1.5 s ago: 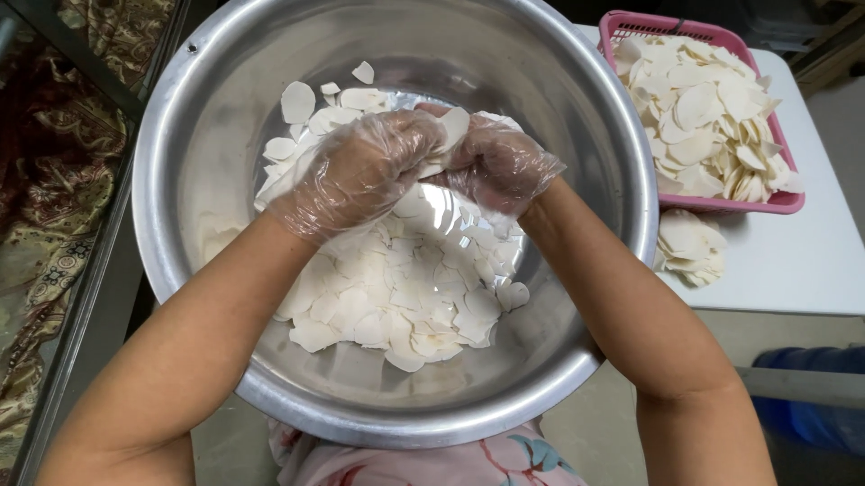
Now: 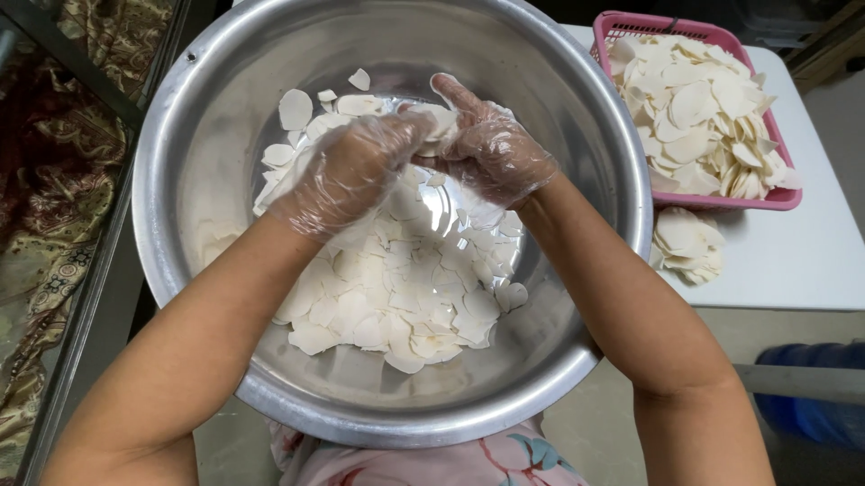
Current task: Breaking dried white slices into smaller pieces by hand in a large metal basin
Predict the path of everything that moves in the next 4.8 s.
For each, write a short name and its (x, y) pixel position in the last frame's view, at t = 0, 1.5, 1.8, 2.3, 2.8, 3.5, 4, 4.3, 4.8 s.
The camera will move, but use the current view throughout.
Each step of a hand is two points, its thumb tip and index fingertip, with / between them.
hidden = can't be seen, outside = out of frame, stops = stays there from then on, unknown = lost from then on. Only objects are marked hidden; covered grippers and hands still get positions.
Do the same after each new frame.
bunch of dried white slices: (435, 130) (422, 125) (444, 109) (760, 67) hidden hidden hidden hidden hidden
bunch of dried white slices: hidden hidden hidden hidden hidden hidden (334, 182) (392, 118) (405, 122)
left hand: (404, 135)/(431, 114) (400, 123)/(414, 85) (401, 95)/(405, 53) (339, 51)/(343, 26) (295, 46)/(292, 26) (289, 37)/(295, 24) (302, 44)/(307, 31) (360, 81)/(364, 73) (393, 133)/(404, 90)
right hand: (453, 155)/(431, 80) (414, 147)/(407, 116) (442, 114)/(440, 107) (755, 60)/(769, 44) (478, 118)/(486, 63) (304, 232)/(297, 223) (363, 190)/(331, 161) (428, 137)/(416, 92) (445, 99)/(408, 106)

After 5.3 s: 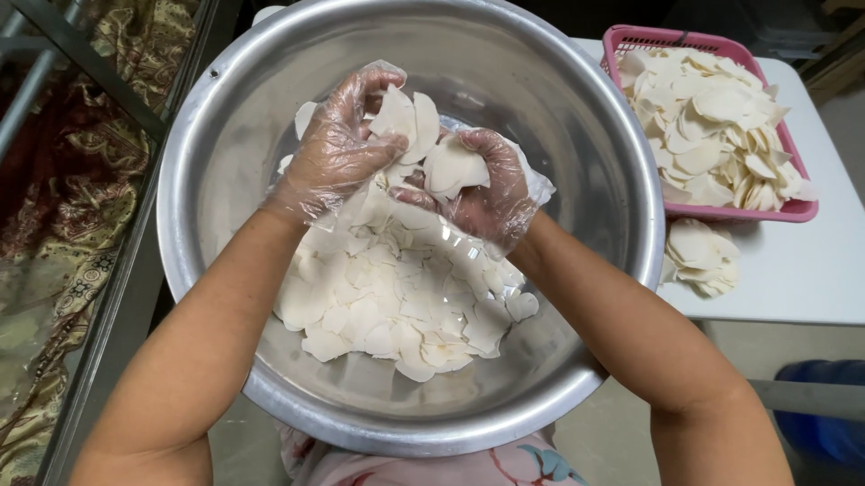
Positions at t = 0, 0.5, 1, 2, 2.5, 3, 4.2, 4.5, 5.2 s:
bunch of dried white slices: (422, 139) (416, 151) (414, 155) (447, 156) (453, 155) (447, 148) (375, 124) (377, 127) (405, 146)
left hand: (398, 150)/(401, 90) (376, 132)/(376, 89) (371, 125)/(377, 72) (412, 158)/(417, 129) (398, 140)/(414, 129) (380, 122)/(394, 124) (370, 148)/(370, 99) (366, 152)/(368, 102) (392, 156)/(393, 113)
right hand: (464, 141)/(424, 136) (471, 143)/(415, 127) (469, 140)/(420, 130) (482, 133)/(429, 126) (484, 122)/(424, 119) (483, 126)/(427, 123) (468, 135)/(428, 125) (471, 140)/(449, 130) (438, 158)/(423, 131)

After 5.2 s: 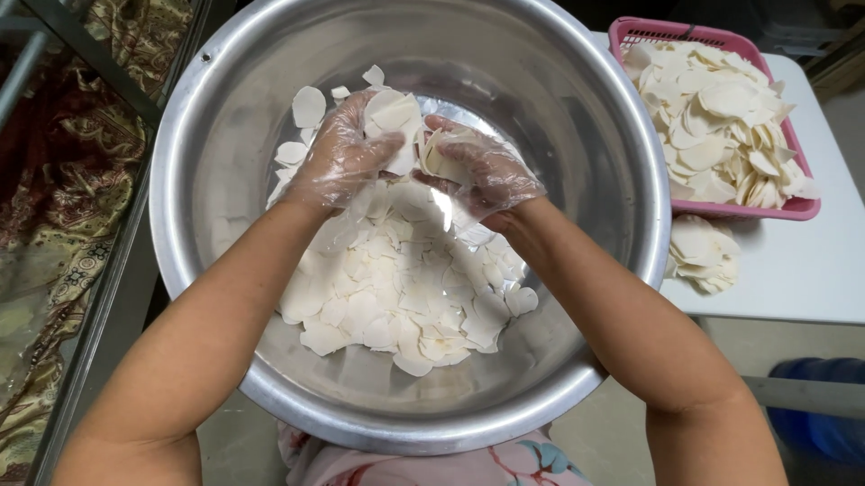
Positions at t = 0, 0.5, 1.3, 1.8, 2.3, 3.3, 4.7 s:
left hand: (396, 145)/(397, 101) (387, 143)/(387, 81) (448, 164)/(424, 104) (403, 151)/(420, 102) (362, 133)/(385, 85) (406, 159)/(409, 116) (407, 142)/(410, 112)
right hand: (443, 148)/(428, 120) (456, 125)/(431, 113) (446, 144)/(442, 136) (459, 138)/(427, 115) (455, 156)/(433, 112) (433, 167)/(430, 95) (450, 137)/(453, 96)

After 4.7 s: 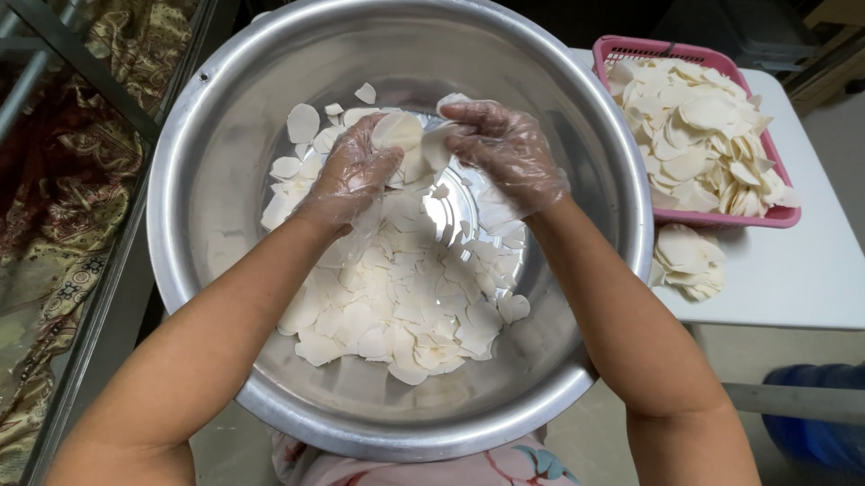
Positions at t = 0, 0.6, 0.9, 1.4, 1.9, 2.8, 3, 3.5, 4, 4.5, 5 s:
bunch of dried white slices: (408, 143) (416, 137) (425, 134) (789, 76) hidden hidden hidden hidden hidden hidden hidden
left hand: (401, 152)/(404, 124) (407, 142)/(412, 118) (404, 120)/(406, 98) (348, 77)/(364, 73) (357, 95)/(375, 89) (334, 174)/(341, 171) (321, 191)/(324, 183) (302, 181)/(305, 177) (302, 178)/(305, 175) (301, 178)/(304, 175) (332, 201)/(328, 196)
right hand: (443, 147)/(446, 107) (421, 160)/(418, 138) (432, 148)/(424, 129) (827, 98)/(836, 75) (810, 159)/(832, 138) (413, 279)/(410, 248) (381, 301)/(356, 270) (382, 370)/(336, 347) (369, 341)/(325, 327) (364, 304)/(325, 281) (405, 216)/(406, 195)

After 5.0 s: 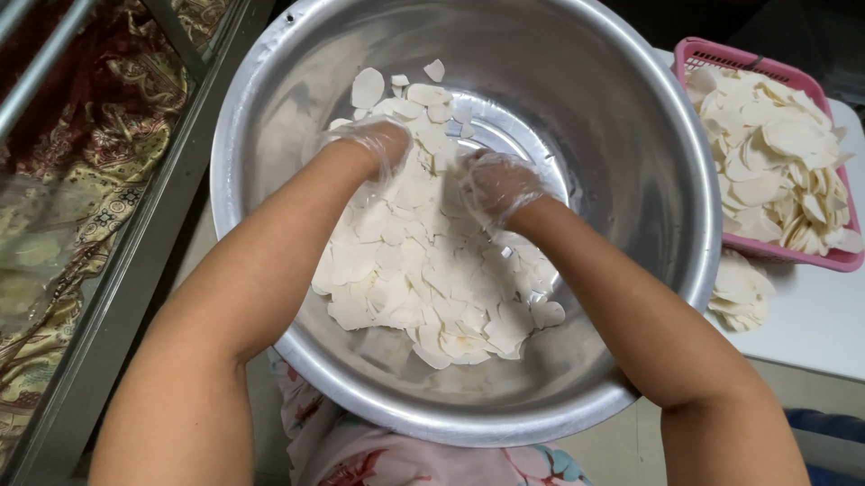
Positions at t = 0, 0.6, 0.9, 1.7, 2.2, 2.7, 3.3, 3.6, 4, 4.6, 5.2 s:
bunch of dried white slices: hidden hidden hidden (454, 127) (464, 105) (461, 127) (451, 121) (455, 129) (457, 131) (428, 97) (428, 106)
left hand: (390, 165)/(385, 160) (391, 191)/(392, 180) (388, 196)/(392, 183) (425, 120)/(431, 112) (436, 99)/(445, 97) (452, 133)/(454, 117) (442, 123)/(452, 103) (434, 132)/(458, 114) (450, 131)/(458, 112) (422, 106)/(431, 75) (423, 111)/(432, 90)
right hand: (461, 192)/(463, 171) (445, 210)/(454, 174) (437, 216)/(444, 191) (483, 122)/(489, 121) (499, 105)/(504, 106) (483, 113)/(482, 122) (503, 101)/(493, 98) (481, 118)/(481, 113) (475, 137)/(481, 117) (510, 162)/(507, 149) (473, 231)/(466, 223)

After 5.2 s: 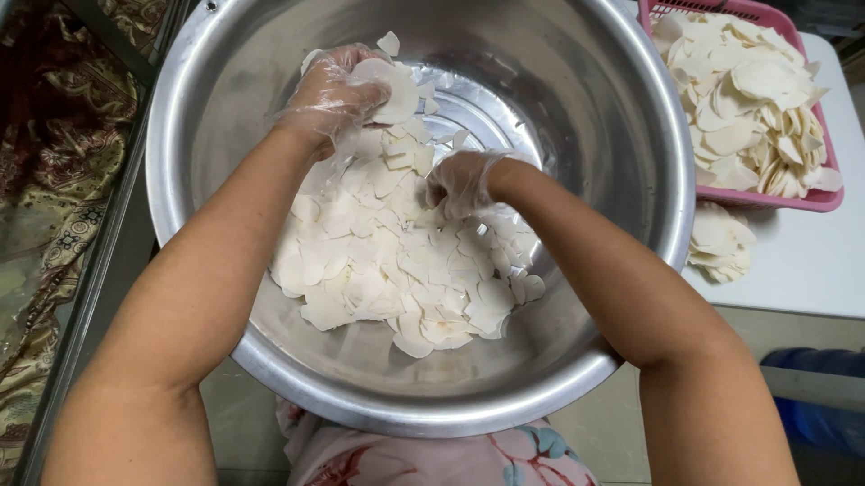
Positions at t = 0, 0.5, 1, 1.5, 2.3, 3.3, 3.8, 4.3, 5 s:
bunch of dried white slices: (385, 90) (422, 109) (419, 123) (388, 89) (383, 89) (391, 104) (391, 106) (413, 123) (412, 132)
left hand: (380, 95)/(387, 72) (391, 117)/(423, 91) (424, 119)/(420, 103) (377, 89)/(381, 66) (366, 91)/(380, 64) (366, 112)/(394, 92) (366, 118)/(395, 103) (391, 122)/(414, 104) (427, 122)/(415, 113)
right hand: (447, 216)/(440, 209) (459, 109)/(453, 98) (448, 111)/(454, 99) (443, 169)/(430, 156) (401, 195)/(383, 167) (402, 211)/(394, 187) (405, 204)/(400, 193) (436, 114)/(429, 98) (426, 119)/(425, 89)

